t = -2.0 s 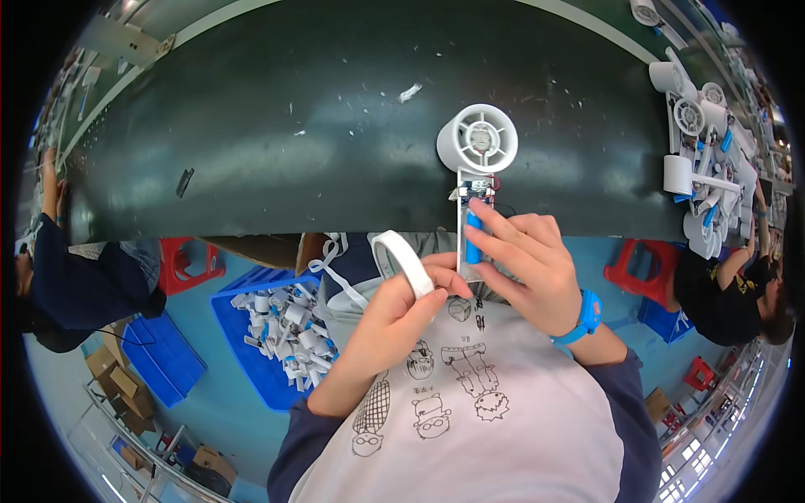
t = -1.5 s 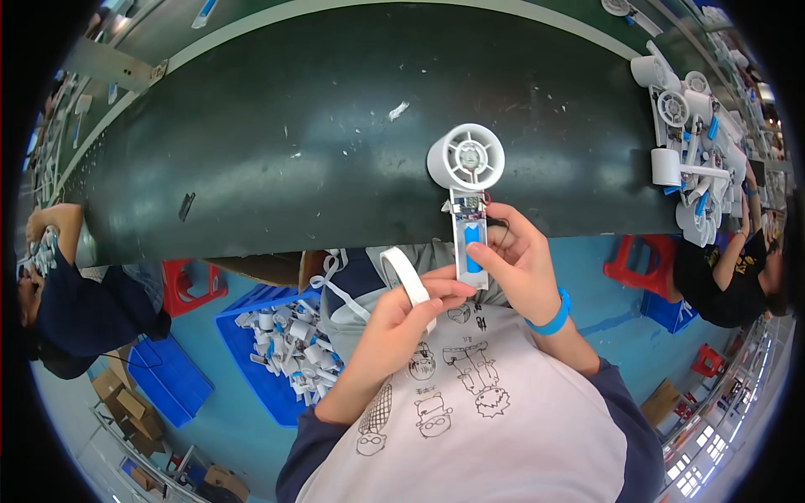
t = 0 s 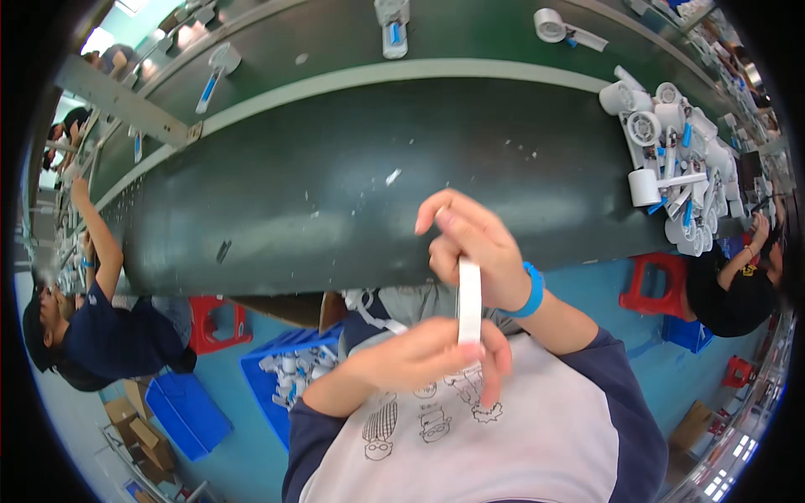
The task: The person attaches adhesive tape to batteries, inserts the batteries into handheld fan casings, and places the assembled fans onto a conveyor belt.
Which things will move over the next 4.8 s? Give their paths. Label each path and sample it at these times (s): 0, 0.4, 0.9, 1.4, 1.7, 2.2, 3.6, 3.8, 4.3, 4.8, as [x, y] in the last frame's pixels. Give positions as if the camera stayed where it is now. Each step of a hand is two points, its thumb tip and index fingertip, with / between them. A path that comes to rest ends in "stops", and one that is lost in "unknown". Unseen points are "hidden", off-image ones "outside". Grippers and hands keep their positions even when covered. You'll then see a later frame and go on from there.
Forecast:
white tape roll: [469, 302] [430, 297] [368, 281] [394, 289] [426, 276] [418, 270] [400, 313] [402, 309] [419, 283] [466, 305]
white handheld fan casing: [563, 30] [564, 31] [494, 155] [484, 206] [484, 206] [484, 206] [484, 206] [484, 206] [485, 234] [501, 233]
blue cylindrical battery: [571, 41] [551, 120] [517, 212] [504, 199] [485, 259] [479, 266] [478, 269] [486, 269] [515, 263] [524, 267]
left hand: [477, 369]/[501, 358] [456, 349]/[456, 344] [401, 313]/[400, 303] [423, 310]/[430, 296] [465, 302]/[479, 262] [455, 296]/[474, 266] [432, 341]/[449, 315] [437, 336]/[452, 312] [453, 321]/[482, 284] [485, 337]/[512, 305]
right hand: [441, 211]/[423, 227] [575, 31]/[571, 13] [507, 175]/[505, 159] [501, 221]/[503, 207] [490, 263]/[491, 258] [483, 307]/[481, 257] [480, 304]/[489, 256] [486, 308]/[500, 250] [523, 281]/[518, 236] [533, 294]/[531, 240]

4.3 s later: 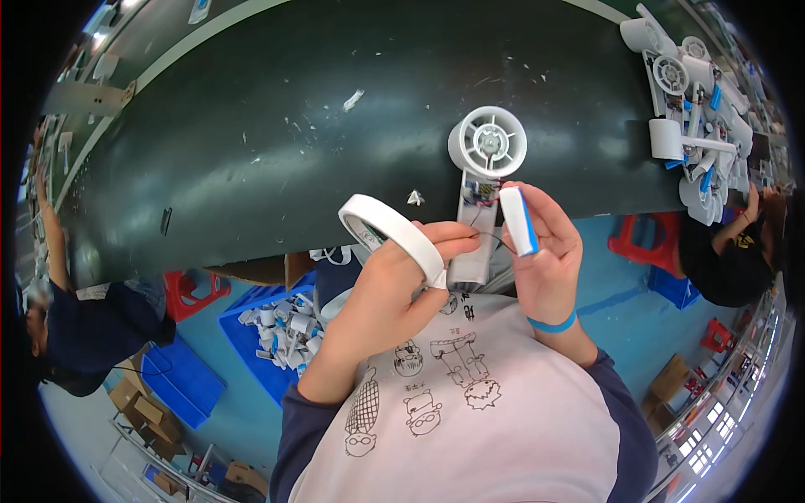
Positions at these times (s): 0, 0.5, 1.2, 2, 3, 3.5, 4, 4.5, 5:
white tape roll: [391, 240] [452, 264] [438, 269] [400, 266] [512, 320] [453, 266] [364, 213] [336, 238] [387, 234]
white handheld fan casing: [482, 180] [501, 176] [502, 183] outside outside stops
white handheld fan casing: [680, 141] [680, 141] [680, 141] [680, 141] [680, 141] [660, 142] [491, 158] [465, 131] [465, 131]
blue cylindrical battery: [522, 221] [534, 227] [504, 242] outside outside stops
blue cylindrical battery: hidden hidden hidden hidden hidden hidden [479, 216] [428, 201] [458, 227]
left hand: [436, 288]/[474, 243] [477, 305]/[510, 266] [468, 304]/[497, 279] [437, 308]/[468, 287] [511, 387]/[528, 376] [452, 336]/[453, 336] [415, 249]/[437, 214] [384, 265]/[402, 235] [436, 266]/[453, 206]
right hand: [528, 242]/[520, 177] [539, 258]/[539, 187] [519, 272]/[511, 236] outside [489, 167]/[444, 184] [673, 156]/[670, 117] [487, 144]/[474, 100] [454, 213]/[432, 188] [460, 270]/[472, 244]

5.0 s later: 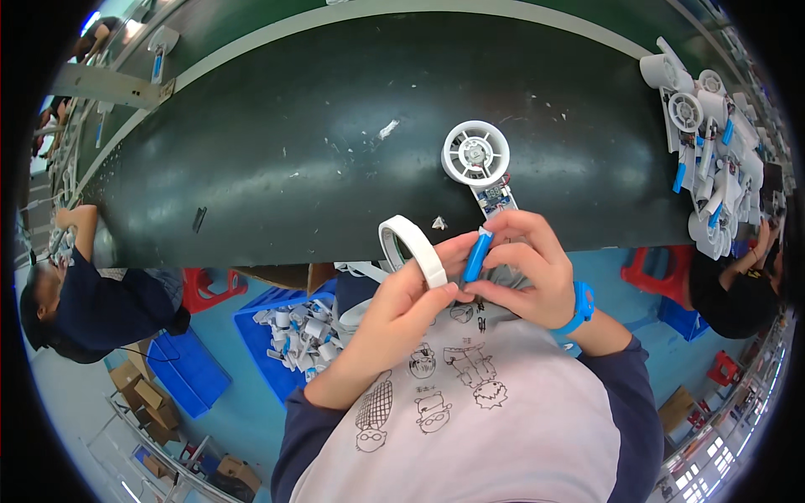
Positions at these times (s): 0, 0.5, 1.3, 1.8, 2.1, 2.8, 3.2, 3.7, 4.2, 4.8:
white tape roll: [413, 254] [440, 291] [411, 299] [432, 299] [430, 299] [410, 297] [381, 292] [473, 296] [491, 328] [421, 279]
white handheld fan casing: [487, 184] [487, 184] [487, 184] [498, 215] [497, 215] [475, 132] outside stops
blue cylindrical battery: [477, 257] [477, 282] [505, 253] [500, 273] [491, 267] [480, 187] [450, 71] outside stops
left hand: [454, 286]/[474, 234] [466, 333]/[498, 295] [436, 343]/[466, 315] [453, 339]/[488, 298] [453, 338]/[486, 294] [436, 337]/[469, 293] [414, 321]/[437, 288] [469, 366]/[494, 354] [499, 393]/[519, 398] [443, 338]/[447, 328]
right hand: [475, 291]/[487, 269] [487, 315]/[491, 256] [486, 283]/[530, 257] [508, 294]/[507, 258] [511, 288]/[496, 247] [484, 184]/[488, 131] outside [441, 160]/[405, 175] [436, 214]/[407, 214] [661, 118]/[679, 94]

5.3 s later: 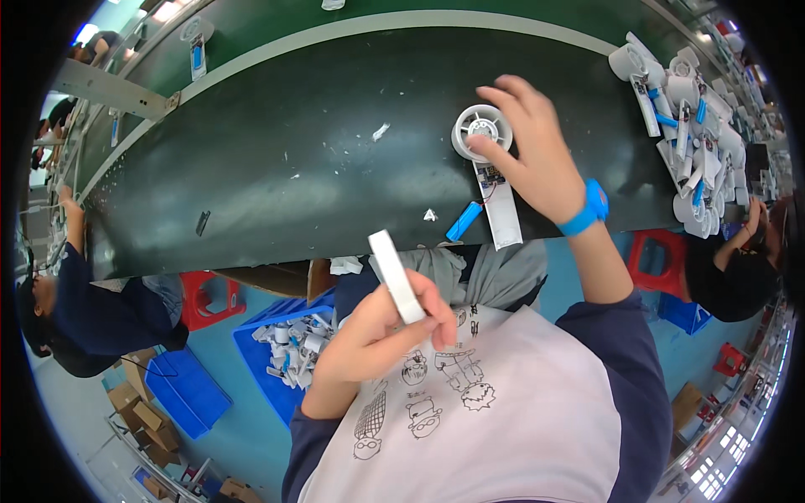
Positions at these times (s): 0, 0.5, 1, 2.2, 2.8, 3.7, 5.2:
white tape roll: [396, 277] [402, 255] [434, 242] [440, 277] [439, 305] [429, 280] [414, 280]
white handheld fan casing: [489, 163] [482, 194] [482, 194] [482, 194] [482, 194] [480, 194] [454, 35]
blue cylindrical battery: [464, 221] [495, 233] [482, 243] [480, 255] [494, 226] [483, 253] [454, 68]
left hand: [433, 326]/[438, 311] [440, 292]/[454, 259] [471, 282]/[497, 254] [462, 321]/[482, 308] [455, 338]/[478, 327] [458, 310]/[479, 287] [447, 320]/[476, 303]
right hand: [484, 134]/[494, 96] [488, 257]/[488, 239] [492, 286]/[518, 273] [490, 306]/[468, 238] [480, 273]/[503, 221] [504, 283]/[488, 243] [447, 66]/[451, 48]

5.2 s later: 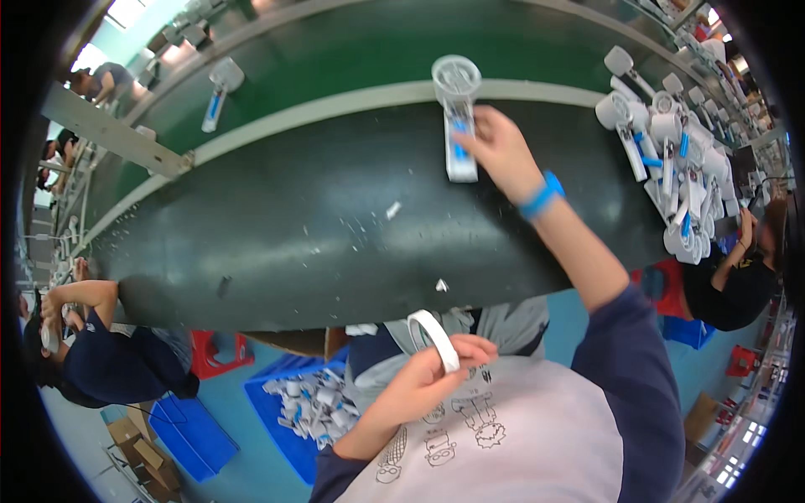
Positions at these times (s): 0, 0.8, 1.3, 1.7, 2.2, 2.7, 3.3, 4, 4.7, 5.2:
white tape roll: [433, 341] [480, 364] [506, 334] [444, 317] [422, 325] [407, 330] [432, 307] [455, 297] [438, 309] [448, 329]
white handheld fan casing: [459, 107] [405, 31] stops
white handheld fan casing: [628, 70] [628, 70] [628, 70] [613, 65] [550, 98] [482, 228] [487, 231] [494, 243] stops
blue cylindrical battery: [460, 141] [417, 49] stops
blue cylindrical battery: hidden hidden hidden hidden hidden hidden [529, 274] [516, 302] [494, 304] [485, 310]
left hand: [463, 374]/[488, 358] [490, 416]/[514, 407] [513, 389]/[541, 385] [469, 381]/[475, 357] [449, 346]/[456, 345] [433, 343]/[455, 316] [474, 317]/[487, 283] [488, 331]/[517, 300] [456, 325]/[488, 305] [473, 359]/[501, 335]
right hand: [454, 138]/[456, 118] [425, 277]/[395, 288] [473, 236]/[438, 248] [569, 50]/[582, 17] [514, 82]/[525, 47] [519, 239]/[516, 210] [521, 249]/[504, 256] [514, 273]/[497, 306] [506, 334]/[484, 282] [496, 344]/[484, 292]

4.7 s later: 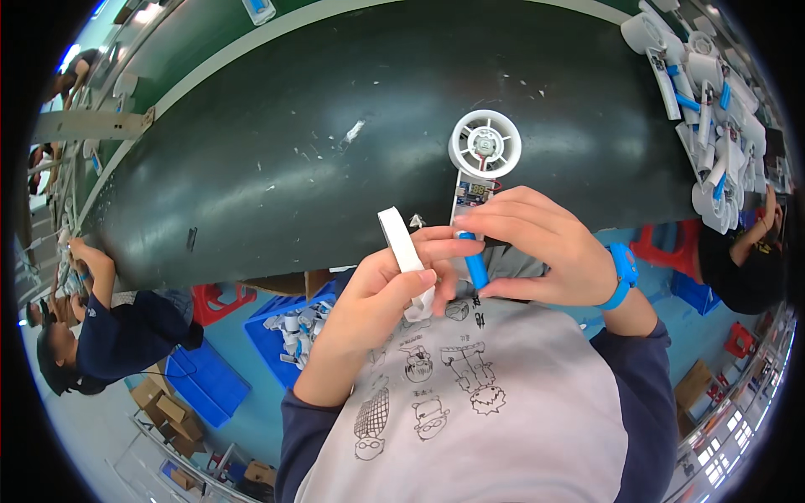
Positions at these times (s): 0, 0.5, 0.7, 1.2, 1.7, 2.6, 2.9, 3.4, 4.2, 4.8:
white tape roll: [405, 258] [425, 276] [421, 273] [411, 302] [426, 287] [398, 290] [373, 265] [447, 309] [424, 272] [359, 269]
white handheld fan casing: [477, 177] [477, 177] [477, 177] [477, 177] [488, 194] outside outside stops
white handheld fan casing: [707, 31] [707, 31] [707, 31] [707, 31] [707, 31] [707, 31] [707, 31] [707, 31] [707, 31] [477, 98]
blue cylindrical battery: [473, 260] [462, 266] [459, 273] [488, 244] [495, 260] [465, 20] outside stops
left hand: [427, 279]/[471, 254] [453, 316]/[490, 288] [457, 310]/[489, 281] [439, 345]/[466, 314] [455, 325]/[491, 293] [436, 327]/[467, 303] [419, 302]/[447, 270] [468, 369]/[494, 375] [466, 344]/[482, 338] [389, 275]/[417, 260]
right hand: [494, 291]/[465, 225] [481, 303]/[465, 237] [482, 308]/[457, 248] [469, 272]/[504, 222] [507, 288]/[504, 243] [457, 32]/[461, 17] outside [367, 171]/[368, 205] outside [475, 104]/[472, 38]

